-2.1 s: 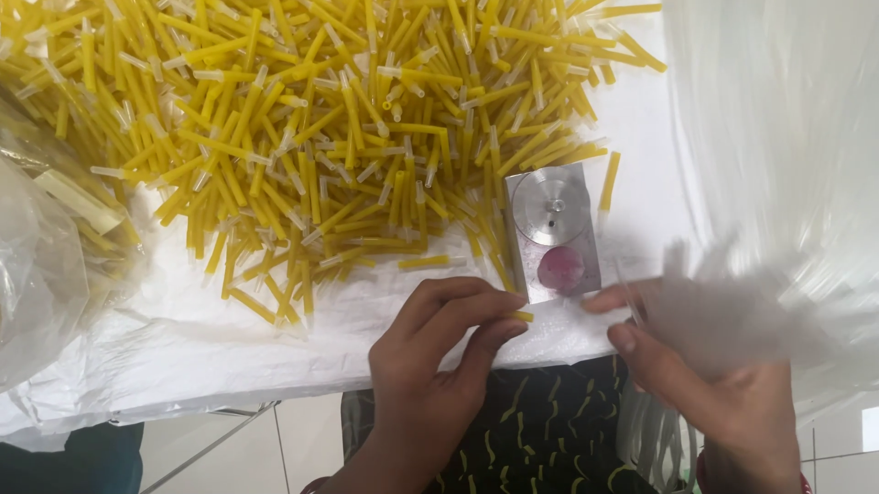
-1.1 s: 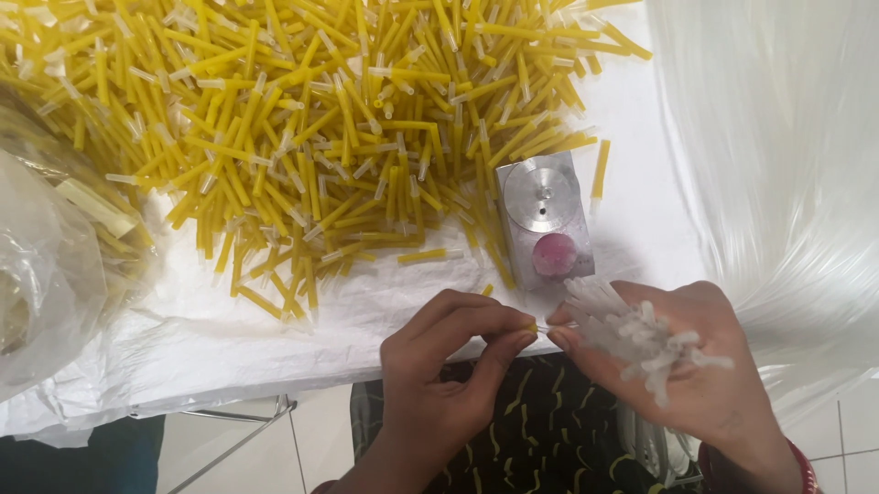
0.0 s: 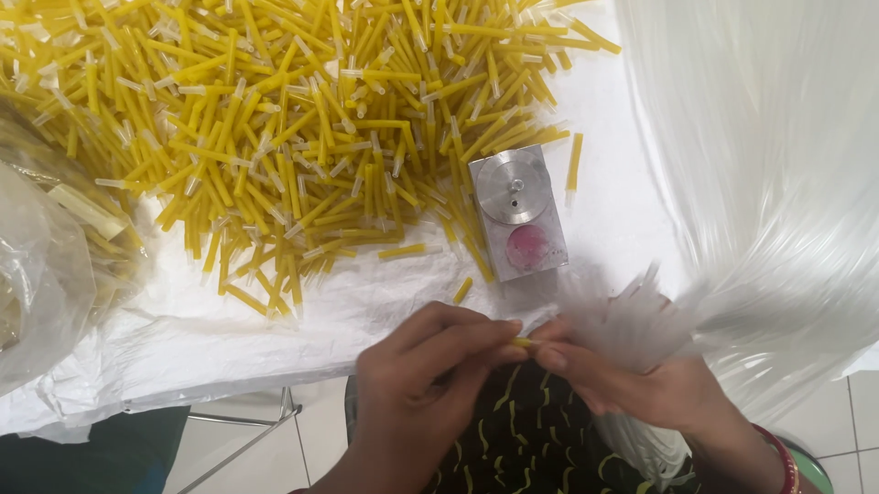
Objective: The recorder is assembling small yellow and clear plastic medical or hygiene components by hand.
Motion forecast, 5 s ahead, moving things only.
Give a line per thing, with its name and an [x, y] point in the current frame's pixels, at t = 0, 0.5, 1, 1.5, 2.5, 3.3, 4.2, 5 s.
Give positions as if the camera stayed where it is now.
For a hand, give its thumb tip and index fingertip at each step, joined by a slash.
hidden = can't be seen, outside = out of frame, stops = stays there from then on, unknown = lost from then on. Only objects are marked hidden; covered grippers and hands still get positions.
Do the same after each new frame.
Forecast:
bundle of clear plastic tubes: [629, 327] [657, 323] [653, 305] [680, 279] [666, 339] [653, 349] [620, 311] [592, 373]
left hand: [505, 354]/[515, 332] [486, 390]/[489, 372] [444, 309]/[445, 293] [415, 186]/[419, 149] [504, 319]/[500, 298] [507, 343]/[499, 322] [486, 334]/[497, 325] [478, 404]/[476, 380]
right hand: [549, 354]/[540, 353] [565, 345]/[548, 342] [565, 334]/[565, 324] [598, 298]/[593, 296] [568, 332]/[558, 309] [556, 337]/[552, 320] [535, 331]/[524, 322] [557, 359]/[537, 348]

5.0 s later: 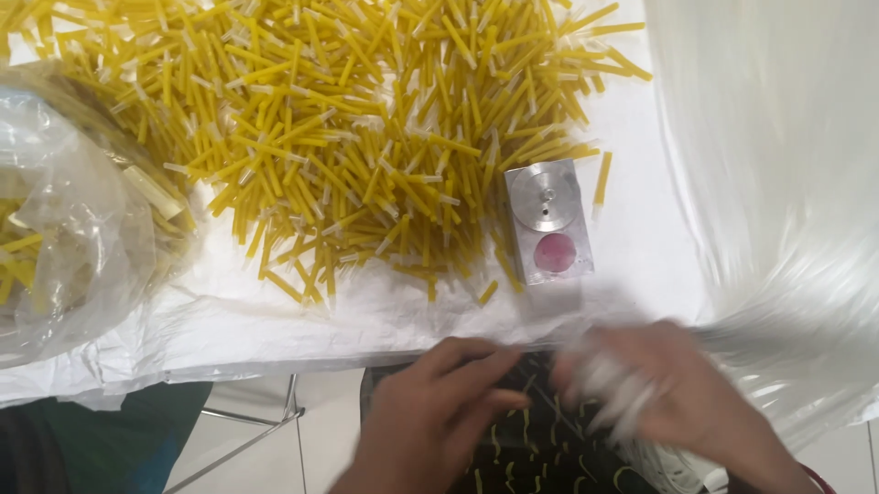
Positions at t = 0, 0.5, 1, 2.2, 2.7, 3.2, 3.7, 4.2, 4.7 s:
bundle of clear plastic tubes: [615, 384] [709, 303] [698, 328] [634, 326] [675, 322] [662, 268] [664, 348] [640, 321] [578, 379]
yellow tube with clear connector: hidden hidden [522, 309] [540, 352] hidden hidden hidden hidden hidden
yellow tube with clear connector: hidden hidden hidden hidden hidden [483, 285] [529, 324] [538, 336] hidden
left hand: [502, 404]/[502, 381] [403, 306]/[417, 277] [515, 315]/[513, 293] [531, 359]/[546, 345] [506, 351]/[505, 335] [475, 311]/[478, 281] [521, 330]/[522, 311] [517, 345]/[529, 329] [537, 383]/[534, 362]
right hand: [581, 368]/[562, 357] [623, 304]/[635, 295] [606, 322]/[607, 319] [570, 357]/[562, 359] [573, 358]/[568, 351] [594, 284]/[592, 266] [566, 337]/[564, 322] [562, 343]/[554, 340] [572, 397]/[558, 372]

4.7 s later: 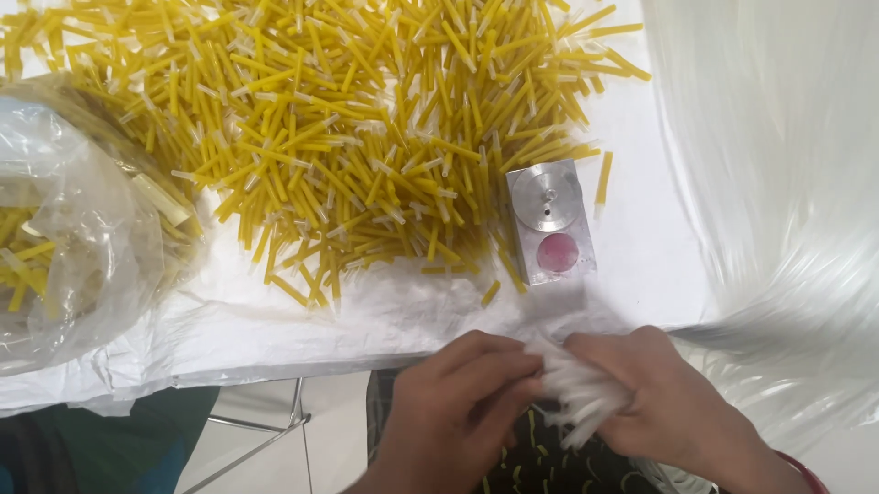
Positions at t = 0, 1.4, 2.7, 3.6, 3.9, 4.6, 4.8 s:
bundle of clear plastic tubes: [580, 381] [681, 326] [602, 371] [700, 309] [671, 320] [659, 330] [648, 298]
yellow tube with clear connector: hidden hidden hidden [525, 295] [542, 300] [553, 314] [549, 306]
left hand: [538, 385]/[535, 364] [535, 306]/[537, 284] [539, 357]/[542, 337] [507, 305]/[520, 282] [536, 310]/[534, 294] [534, 321]/[541, 303] [522, 317]/[539, 299]
right hand: [574, 400]/[560, 374] [583, 310]/[583, 295] [572, 390]/[554, 362] [592, 306]/[588, 290] [574, 309]/[573, 299] [578, 326]/[567, 311] [568, 310]/[565, 306]

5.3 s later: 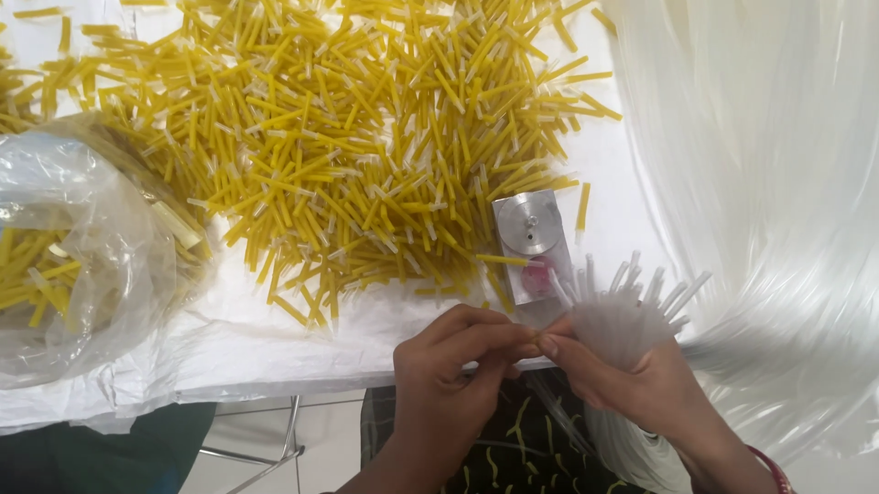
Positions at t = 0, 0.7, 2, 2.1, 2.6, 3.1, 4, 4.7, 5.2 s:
bundle of clear plastic tubes: [621, 327] [650, 332] [649, 339] [639, 340] [617, 319] [624, 332] [705, 308] [666, 316] [680, 343]
yellow tube with clear connector: [507, 261] [507, 261] [520, 321] [519, 324] [529, 341] [531, 358] hidden hidden hidden
yellow tube with clear connector: hidden hidden hidden hidden hidden hidden hidden [503, 307] [540, 324]
left hand: [514, 345]/[528, 330] [523, 342]/[530, 323] [505, 332]/[509, 307] [502, 332]/[508, 310] [506, 345]/[514, 330] [509, 371]/[524, 358] [452, 319]/[465, 285] [489, 320]/[493, 300] [532, 335]/[527, 316]
right hand: [555, 342]/[546, 351] [564, 355]/[559, 345] [556, 332]/[558, 320] [554, 333]/[553, 320] [550, 342]/[550, 341] [555, 368]/[546, 366] [611, 324]/[608, 317] [579, 328]/[573, 309] [583, 335]/[578, 322]

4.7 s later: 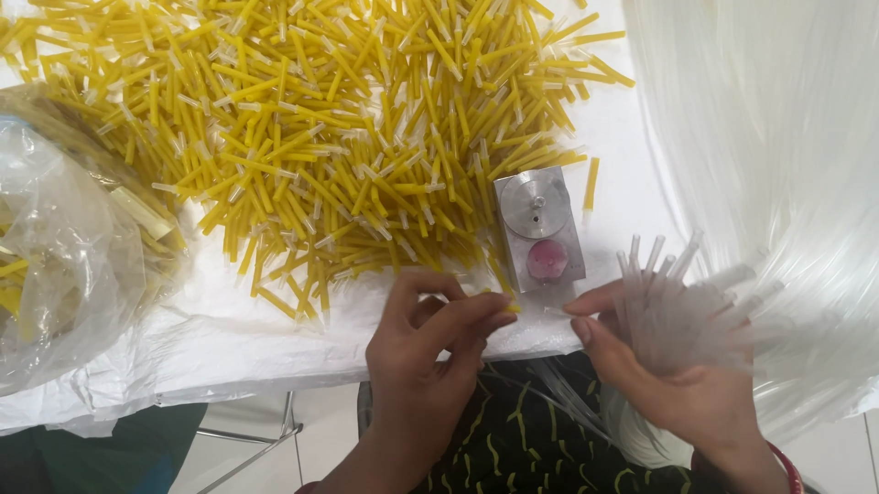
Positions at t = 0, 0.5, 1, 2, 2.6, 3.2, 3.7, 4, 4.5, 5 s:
bundle of clear plastic tubes: [683, 318] [695, 347] [652, 322] [628, 330] [693, 306] [614, 352] [703, 292] [667, 277] [649, 339] [642, 320]
yellow tube with clear connector: [510, 307] [551, 329] [538, 330] [535, 355] hidden hidden hidden hidden hidden hidden
yellow tube with clear connector: hidden hidden hidden hidden hidden hidden hidden [483, 284] [530, 315] [541, 331]
left hand: [494, 321]/[499, 301] [541, 340]/[537, 321] [523, 337]/[525, 308] [517, 369]/[525, 364] [517, 436]/[501, 416] [526, 384]/[530, 367] [424, 289]/[445, 259] [474, 298]/[476, 275] [518, 320]/[521, 305] [517, 336]/[532, 324]
right hand: [588, 329]/[582, 308] [592, 336]/[587, 321] [571, 335]/[565, 329] [566, 353]/[554, 356] [591, 332]/[574, 323] [545, 395]/[536, 382] [617, 298]/[621, 301] [598, 301]/[588, 296] [564, 324]/[565, 309] [562, 333]/[549, 334]

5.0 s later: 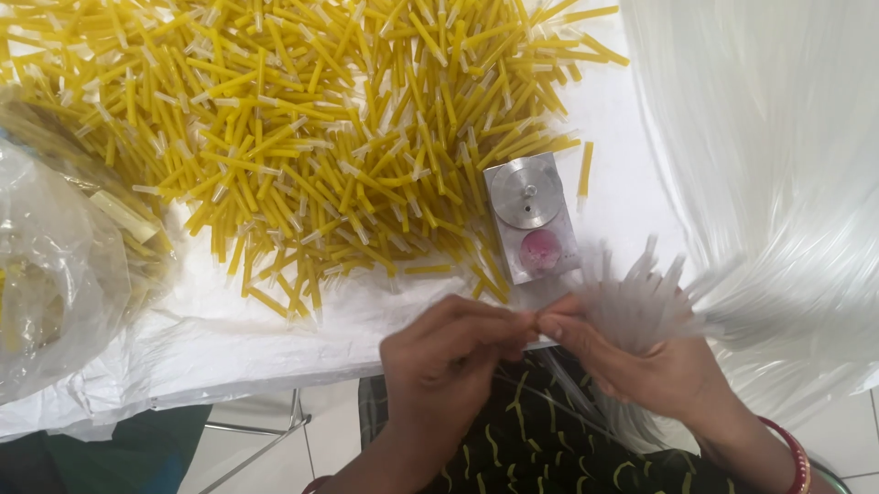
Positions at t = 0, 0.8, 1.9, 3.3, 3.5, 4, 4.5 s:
bundle of clear plastic tubes: [636, 309] [697, 304] [599, 321] [609, 342] [671, 281] [689, 262] [682, 298]
left hand: [507, 330]/[521, 318] [488, 323]/[495, 306] [499, 320]/[510, 304] [503, 360]/[511, 343] [443, 296]/[463, 268] [424, 252]/[437, 230] [480, 279]/[485, 239]
right hand: [554, 324]/[541, 325] [584, 334]/[584, 321] [565, 320]/[547, 291] [567, 381]/[537, 352] [581, 305]/[579, 299] [603, 267]/[599, 250] [582, 293]/[573, 266]

